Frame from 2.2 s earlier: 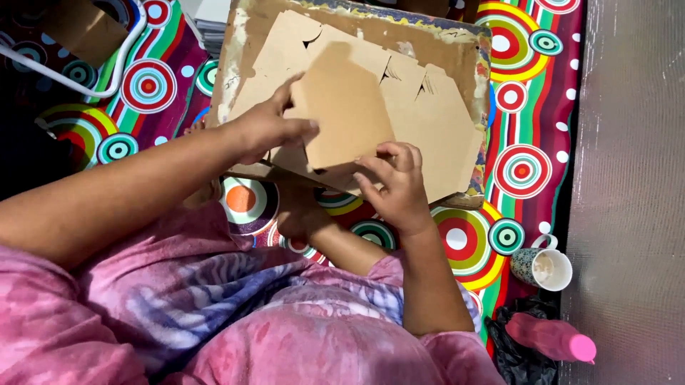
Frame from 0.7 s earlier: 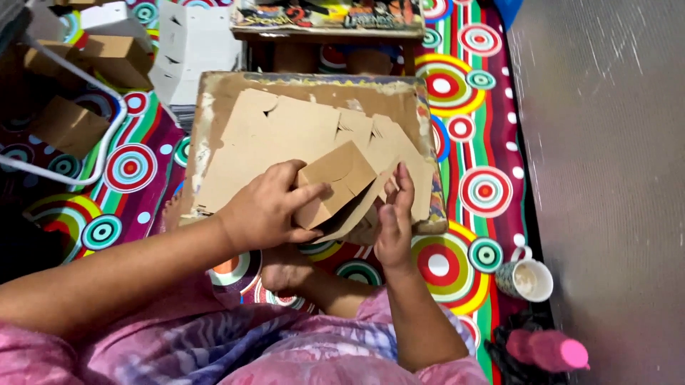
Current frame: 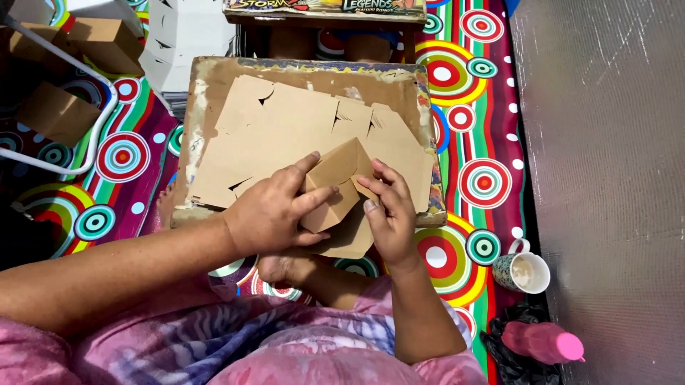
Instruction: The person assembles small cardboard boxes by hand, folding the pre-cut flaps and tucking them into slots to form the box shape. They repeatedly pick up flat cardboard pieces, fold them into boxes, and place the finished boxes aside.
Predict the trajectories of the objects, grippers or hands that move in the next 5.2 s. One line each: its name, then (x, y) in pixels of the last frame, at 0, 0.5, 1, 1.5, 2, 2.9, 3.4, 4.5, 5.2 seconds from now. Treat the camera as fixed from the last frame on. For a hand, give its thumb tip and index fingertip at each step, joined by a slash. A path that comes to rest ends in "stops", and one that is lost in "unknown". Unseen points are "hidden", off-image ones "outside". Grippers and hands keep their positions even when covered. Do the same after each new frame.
small brown cardboard box: (336, 187) (332, 184) (338, 185) (337, 186) (338, 184) (326, 216) (332, 218) (319, 194) (325, 194)
left hand: (329, 232)/(334, 187) (332, 229)/(328, 183) (331, 225)/(330, 186) (330, 225)/(330, 182) (330, 232)/(332, 176) (336, 218)/(344, 182) (342, 213)/(350, 180) (315, 166)/(323, 140) (324, 176)/(324, 142)
right hand: (369, 202)/(362, 179) (373, 207)/(367, 177) (363, 212)/(356, 194) (368, 204)/(360, 192) (354, 207)/(365, 178) (358, 221)/(362, 206) (365, 211)/(377, 214) (342, 212)/(355, 181) (348, 207)/(356, 200)

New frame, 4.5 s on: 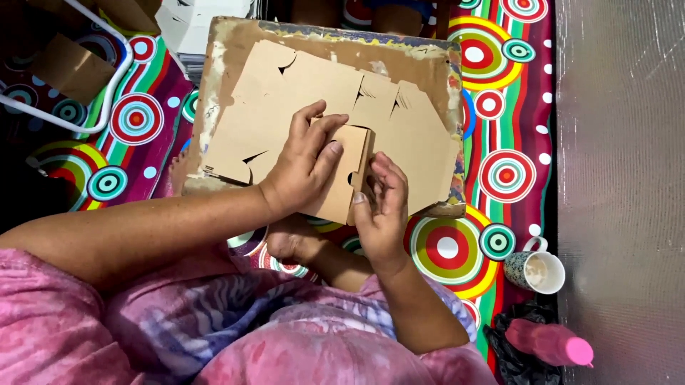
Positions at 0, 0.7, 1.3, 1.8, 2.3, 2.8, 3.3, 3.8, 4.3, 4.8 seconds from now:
small brown cardboard box: (337, 173) (343, 174) (333, 155) (324, 142) (335, 106) (162, 127) (152, 125) stops
left hand: (335, 144)/(346, 116) (344, 155)/(347, 118) (323, 131)/(326, 100) (320, 151)/(300, 89) (292, 105)/(308, 77) (136, 128)/(131, 140) (260, 167)/(277, 113) (288, 199)/(302, 167) (282, 188)/(298, 164) (281, 196)/(305, 162)
right hand: (360, 195)/(376, 163) (366, 190)/(374, 183) (359, 192)/(358, 183) (329, 196)/(332, 173) (374, 181)/(395, 141) (437, 157)/(444, 136) (388, 183)/(392, 162) (383, 200)/(382, 185) (384, 200)/(383, 195) (368, 208)/(366, 184)

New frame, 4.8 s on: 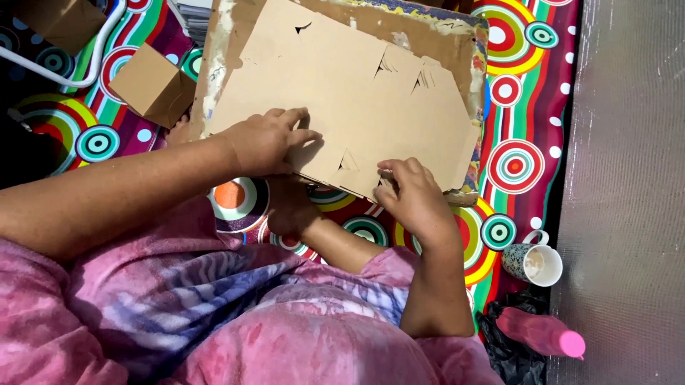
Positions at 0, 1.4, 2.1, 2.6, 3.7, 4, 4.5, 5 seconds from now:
pre-cut brown cardboard box blank: (346, 105) (348, 106) (368, 108) (390, 112) (379, 108) (381, 107) (379, 100) (373, 104)
left hand: (288, 173)/(316, 138) (276, 138)/(285, 135) (295, 143)/(291, 126) (326, 155)/(331, 150) (330, 159)/(341, 152) (330, 160)/(341, 151) (333, 153)/(343, 141) (336, 167)/(352, 159)
right hand: (380, 193)/(379, 167) (360, 200)/(359, 168) (400, 167)/(396, 160) (403, 155)/(397, 147) (385, 153)/(377, 135) (387, 153)/(385, 150) (382, 152)/(389, 136) (375, 153)/(365, 141)

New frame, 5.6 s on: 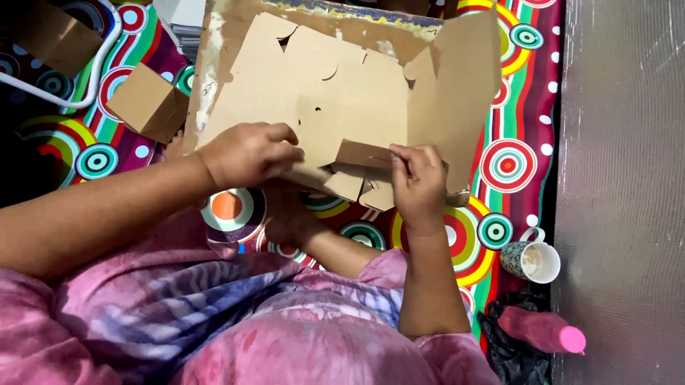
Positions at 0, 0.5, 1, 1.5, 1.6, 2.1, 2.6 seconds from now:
pre-cut brown cardboard box blank: (398, 118) (364, 115) (364, 113) stops
left hand: (292, 167)/(294, 157) (322, 153)/(308, 153) (316, 147)/(305, 147) (313, 140)/(301, 144) (314, 142)/(302, 146) (322, 156)/(312, 161) (292, 64)/(283, 53)
right hand: (397, 156)/(392, 148) (363, 168)/(356, 160) (362, 167)/(354, 158) (365, 163)/(361, 153) (363, 161)/(360, 153) (360, 167)/(350, 151) (345, 171)/(344, 156)

